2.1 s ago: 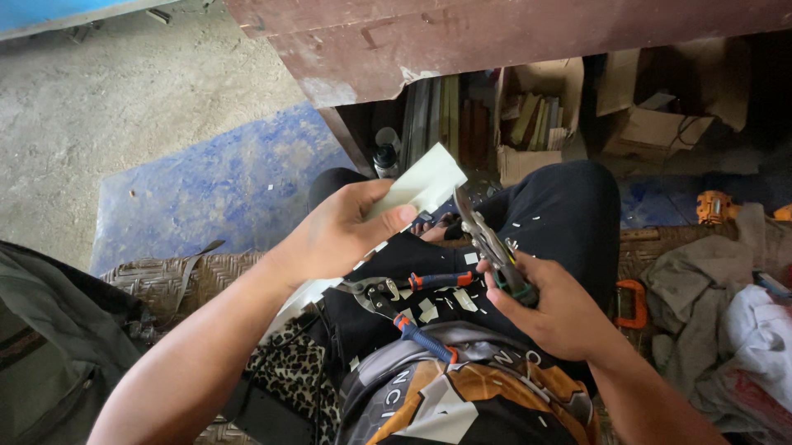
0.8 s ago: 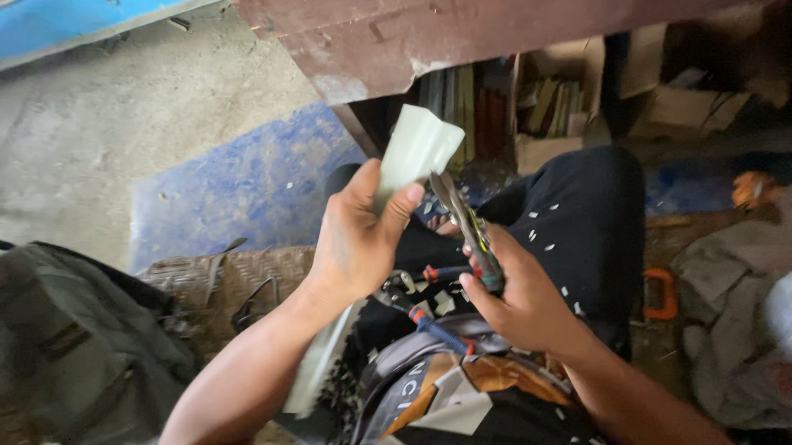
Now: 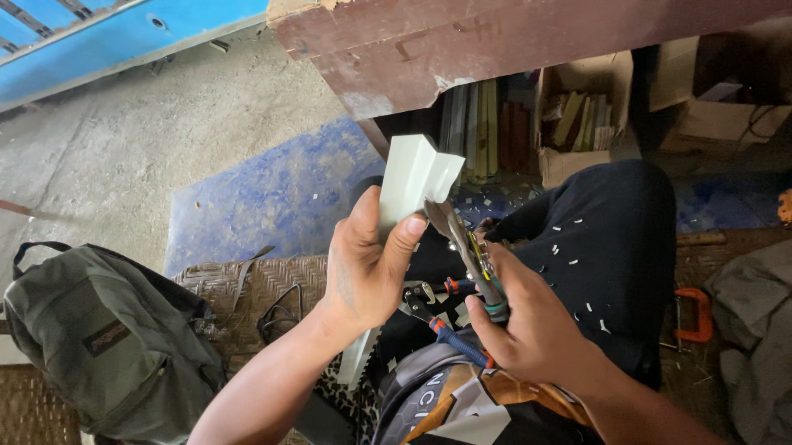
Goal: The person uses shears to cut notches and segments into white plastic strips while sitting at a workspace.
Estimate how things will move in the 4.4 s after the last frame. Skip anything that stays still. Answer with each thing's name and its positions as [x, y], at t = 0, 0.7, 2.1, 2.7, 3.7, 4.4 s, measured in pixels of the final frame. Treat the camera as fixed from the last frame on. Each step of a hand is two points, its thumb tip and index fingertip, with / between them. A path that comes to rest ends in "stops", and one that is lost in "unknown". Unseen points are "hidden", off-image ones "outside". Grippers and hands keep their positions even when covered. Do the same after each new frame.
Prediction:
white notched plastic strip: [391, 229] [397, 225] [327, 243] [314, 127] [162, 173] [253, 152]
green-handled shears: [471, 257] [473, 260] [523, 259] [592, 261] [565, 280] [565, 280]
blue and orange handled shears: [433, 309] [433, 309] [433, 309] [433, 309] [459, 278] [435, 321]
left hand: [420, 216]/[410, 203] [427, 225]/[405, 220] [438, 207]/[429, 178] [292, 115]/[285, 101] [231, 230]/[168, 184] [258, 177]/[213, 122]
right hand: [471, 299]/[467, 245] [472, 291]/[470, 270] [534, 318]/[501, 279] [592, 304]/[633, 237] [479, 354]/[446, 289] [453, 383]/[433, 333]

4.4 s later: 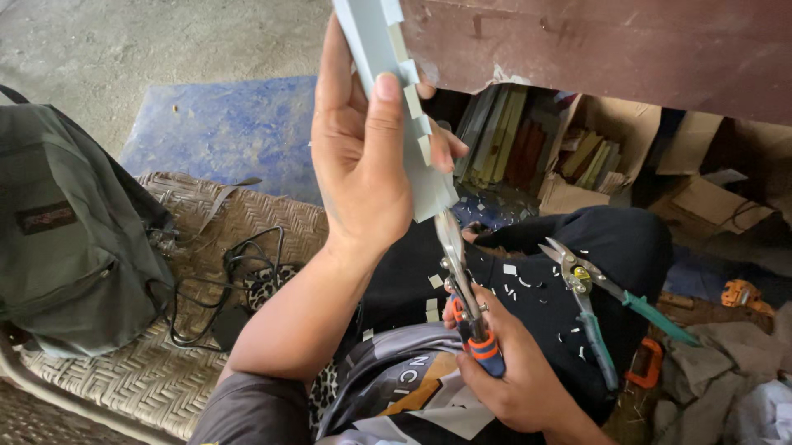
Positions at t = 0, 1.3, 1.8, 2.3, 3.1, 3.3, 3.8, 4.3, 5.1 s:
white notched plastic strip: [381, 62] [409, 78] [428, 83] [415, 84] [416, 85] [407, 81] [423, 78] [432, 84] [434, 93]
blue and orange handled shears: [464, 294] [465, 296] [469, 294] [467, 289] [468, 287] [472, 284] [461, 310] [468, 301] [470, 296]
left hand: [385, 89]/[344, 15] [417, 109]/[380, 43] [436, 116]/[400, 46] [423, 117]/[385, 45] [425, 112]/[401, 53] [412, 105]/[390, 49] [434, 97]/[396, 14] [448, 114]/[408, 28] [455, 135]/[414, 53]
right hand: [463, 357]/[453, 307] [459, 349]/[448, 297] [458, 347]/[447, 294] [453, 329]/[448, 299] [450, 326]/[449, 307] [454, 335]/[449, 298] [458, 369]/[448, 316] [458, 357]/[446, 310] [459, 347]/[450, 292]

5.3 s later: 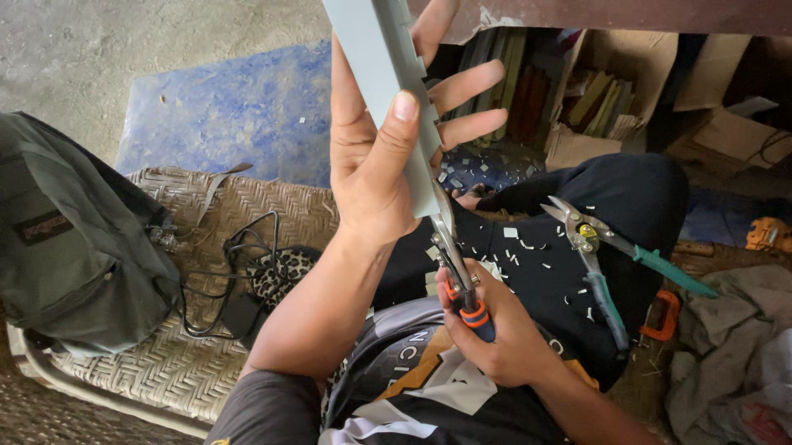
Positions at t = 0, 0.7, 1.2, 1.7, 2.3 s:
white notched plastic strip: [377, 56] [393, 63] [366, 3] outside [202, 98]
blue and orange handled shears: [458, 269] [459, 271] [465, 273] [461, 262] [467, 230]
left hand: [409, 102]/[350, 8] [428, 113]/[380, 15] outside [385, 37]/outside [343, 95]/[315, 84]
right hand: [450, 319]/[441, 280] [447, 319]/[439, 277] [458, 337]/[438, 277] [457, 331]/[434, 271] [456, 301]/[441, 228]

